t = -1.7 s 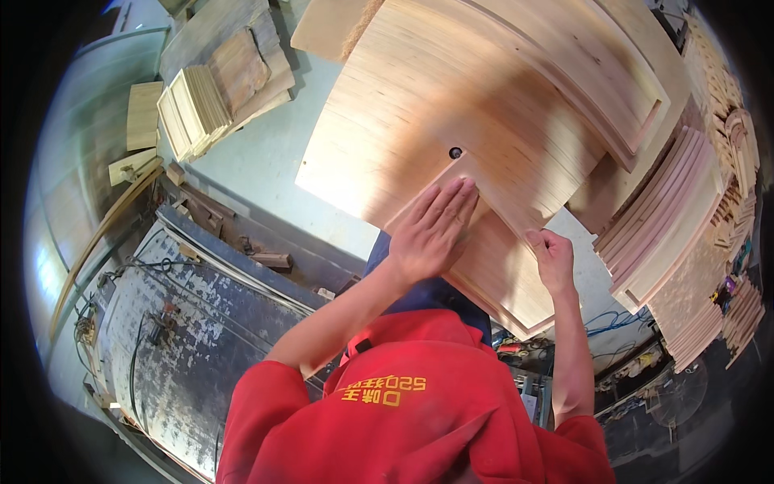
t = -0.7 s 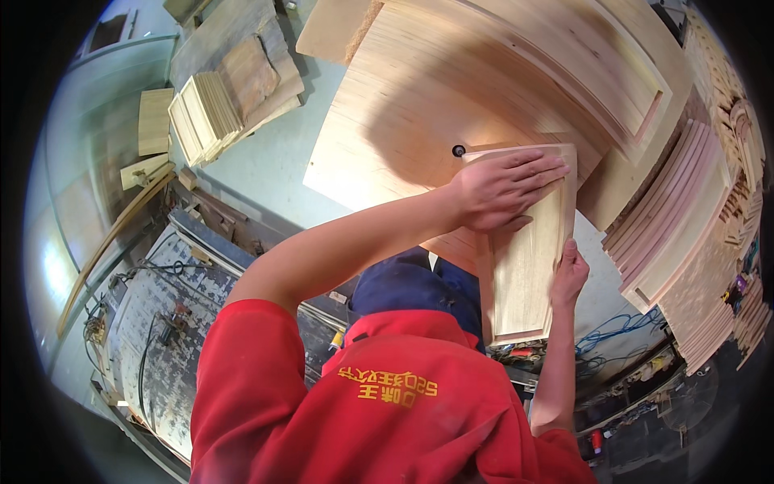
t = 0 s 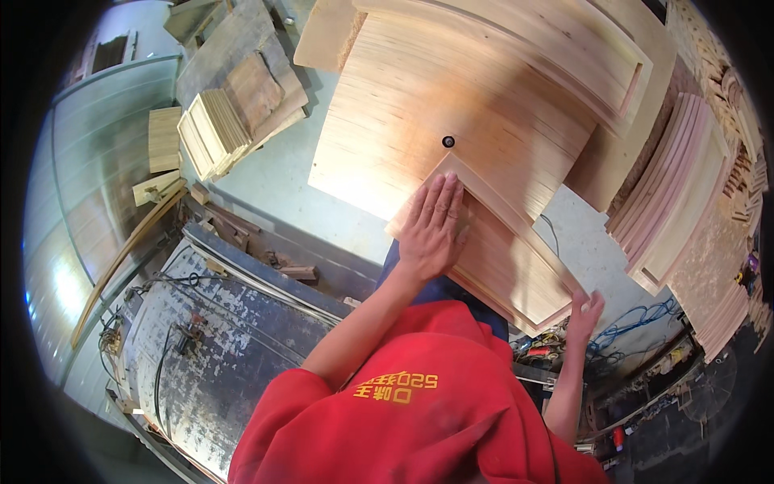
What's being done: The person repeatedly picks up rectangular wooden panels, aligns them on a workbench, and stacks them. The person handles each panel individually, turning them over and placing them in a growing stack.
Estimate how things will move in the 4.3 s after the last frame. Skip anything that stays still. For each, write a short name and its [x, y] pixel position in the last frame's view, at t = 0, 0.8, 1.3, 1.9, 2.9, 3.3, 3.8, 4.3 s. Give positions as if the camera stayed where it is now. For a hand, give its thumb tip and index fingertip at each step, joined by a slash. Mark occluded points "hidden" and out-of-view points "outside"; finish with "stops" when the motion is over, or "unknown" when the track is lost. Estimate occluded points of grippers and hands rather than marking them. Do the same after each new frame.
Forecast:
rectangular framed wooden panel: [496, 252] [479, 227] [432, 198] [347, 178] [495, 253] [499, 249] [483, 232] [441, 207]
left hand: [465, 228]/[456, 183] [431, 198]/[416, 146] [363, 158]/[340, 113] [273, 184]/[283, 190] [496, 238]/[506, 212] [441, 185]/[428, 168] [410, 162]/[398, 148] [349, 132]/[334, 125]
right hand: [578, 289]/[587, 288] [567, 274]/[559, 280] [538, 234]/[541, 254] [454, 180]/[470, 207] [561, 294]/[562, 286] [577, 295]/[567, 298] [576, 280]/[566, 282] [550, 243]/[550, 260]

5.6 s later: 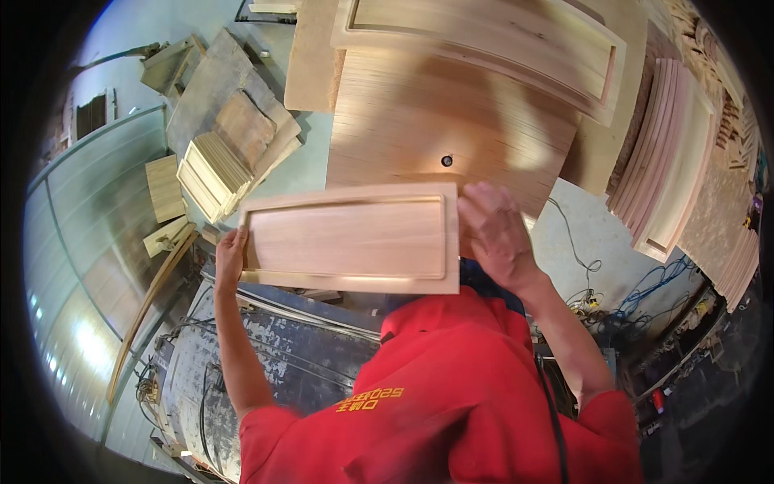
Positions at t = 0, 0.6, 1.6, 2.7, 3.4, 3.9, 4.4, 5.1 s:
rectangular framed wooden panel: [347, 240] [518, 258] [500, 234] [366, 193] [294, 179] [260, 292] [311, 299] [325, 290]
left hand: [244, 225]/[249, 229] [435, 209]/[414, 185] [381, 182]/[391, 163] [196, 160]/[228, 143] [232, 154]/[256, 135] [159, 266]/[164, 251] [325, 237]/[325, 216] [336, 233]/[336, 203]
right hand: [478, 231]/[470, 210] [593, 304]/[589, 293] [595, 280]/[594, 270] [489, 234]/[491, 212] [401, 222]/[399, 199] [397, 242]/[385, 216] [416, 226]/[403, 210] [433, 214]/[419, 196]

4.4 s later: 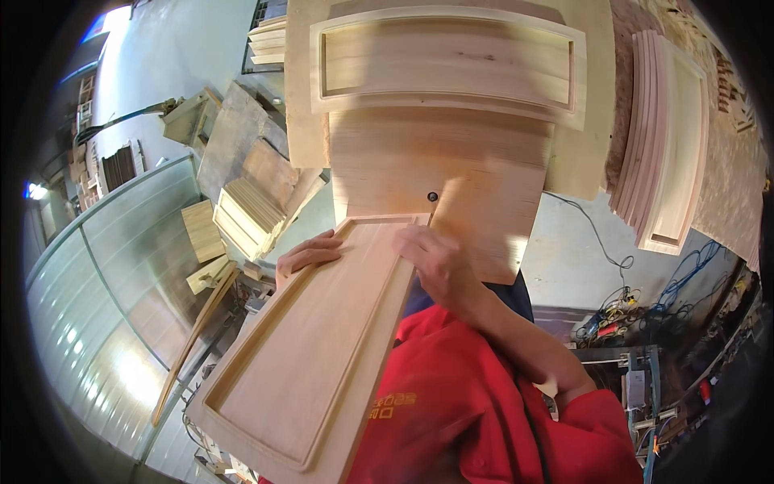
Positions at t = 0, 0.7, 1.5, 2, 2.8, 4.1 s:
rectangular framed wooden panel: [329, 324] [337, 317] [423, 324] [481, 323] [528, 262] [470, 242]
left hand: [337, 273]/[337, 255] [342, 270]/[342, 246] [409, 262]/[413, 240] [440, 261]/[449, 247] [495, 277]/[495, 269] [407, 256]/[417, 236]
right hand: [412, 257]/[399, 244] [424, 245]/[409, 232] [491, 242]/[489, 227] [537, 252]/[526, 233] [627, 298]/[618, 287] [594, 265]/[591, 254]

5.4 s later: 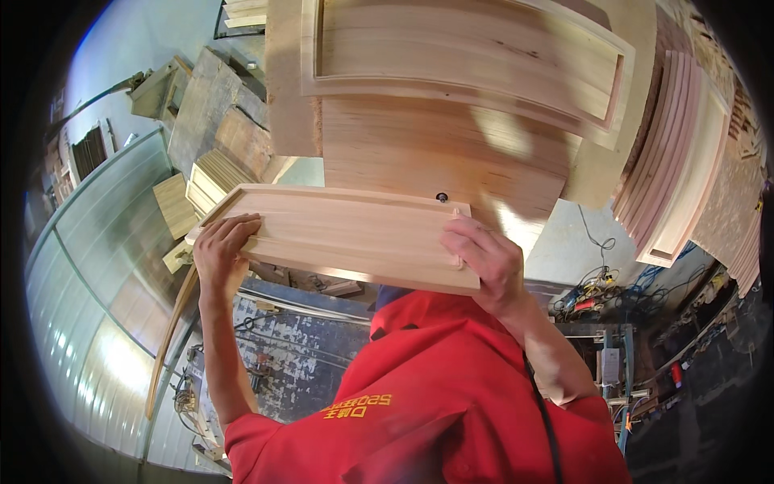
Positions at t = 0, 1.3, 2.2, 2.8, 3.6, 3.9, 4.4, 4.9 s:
rectangular framed wooden panel: [339, 235] [337, 342] [351, 348] [429, 378] [479, 323] [469, 77] [477, 59] [496, 46]
left hand: [243, 243]/[255, 224] [308, 275]/[313, 257] [334, 280]/[333, 255] [403, 296]/[406, 266] [235, 288]/[264, 237] [272, 46]/[281, 42] [316, 114]/[289, 62] [296, 120]/[282, 98]
right hand: [448, 263]/[450, 239] [385, 265]/[371, 255] [410, 270]/[397, 253] [473, 277]/[469, 260] [545, 299]/[552, 305] [509, 135]/[503, 127] [578, 151]/[607, 129] [653, 176]/[686, 182]

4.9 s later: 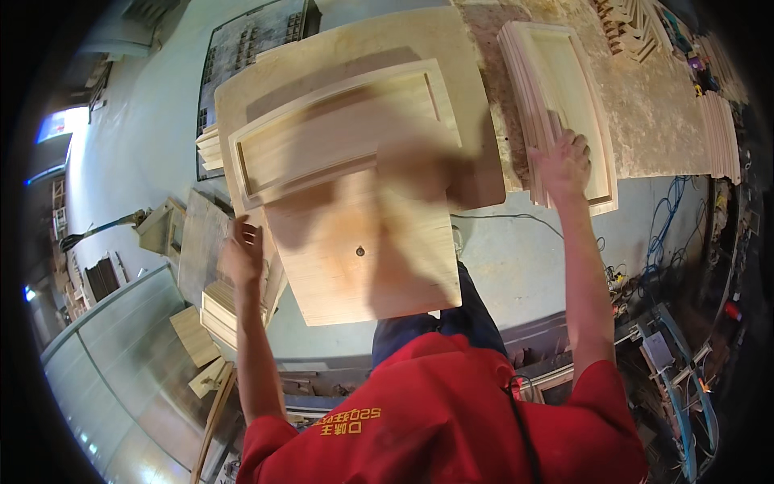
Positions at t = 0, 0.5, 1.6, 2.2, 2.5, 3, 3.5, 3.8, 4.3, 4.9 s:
rectangular framed wooden panel: [568, 111] [527, 196] [445, 286] [446, 273] [451, 269] [467, 269] [500, 201] [457, 287] [443, 287] [439, 282]
left hand: [260, 230]/[248, 217] [553, 249]/[538, 230] [428, 289]/[401, 264] [424, 278]/[402, 241] [433, 263]/[416, 223] [459, 255]/[458, 223] [500, 296]/[482, 289] [444, 306]/[423, 282] [426, 295]/[400, 267] [417, 287]/[394, 255]
right hand: [536, 144]/[565, 124] [545, 293]/[560, 275] [484, 248]/[507, 251] [491, 239]/[504, 251] [503, 236]/[509, 252] [524, 239]/[532, 253] [556, 208]/[540, 204] [503, 246]/[516, 252] [481, 248]/[503, 253] [485, 244]/[500, 252]

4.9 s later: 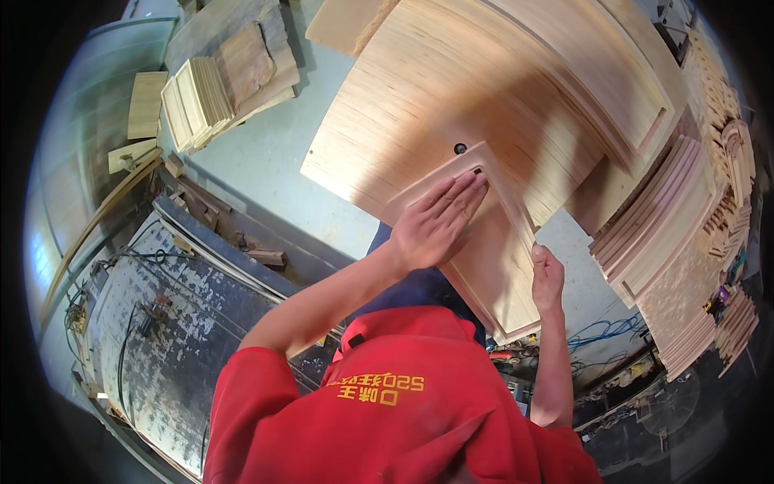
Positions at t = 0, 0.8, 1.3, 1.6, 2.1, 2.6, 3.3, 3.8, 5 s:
rectangular framed wooden panel: [484, 246] [513, 246] [475, 262] [477, 258] [481, 252] [456, 218] [363, 181] [326, 182] [496, 255]
left hand: [462, 231]/[483, 186] [517, 224]/[547, 182] [452, 240]/[450, 190] [461, 232]/[456, 184] [455, 221]/[453, 171] [401, 164]/[376, 112] [269, 162]/[242, 175] [274, 197]/[284, 191] [444, 192]/[440, 165]
right hand: [535, 247]/[531, 262] [560, 255]/[545, 268] [517, 250]/[521, 265] [556, 302]/[557, 305] [549, 307]/[537, 309] [543, 262]/[538, 278] [486, 194]/[495, 224] [426, 174]/[449, 202] [561, 307]/[551, 310]

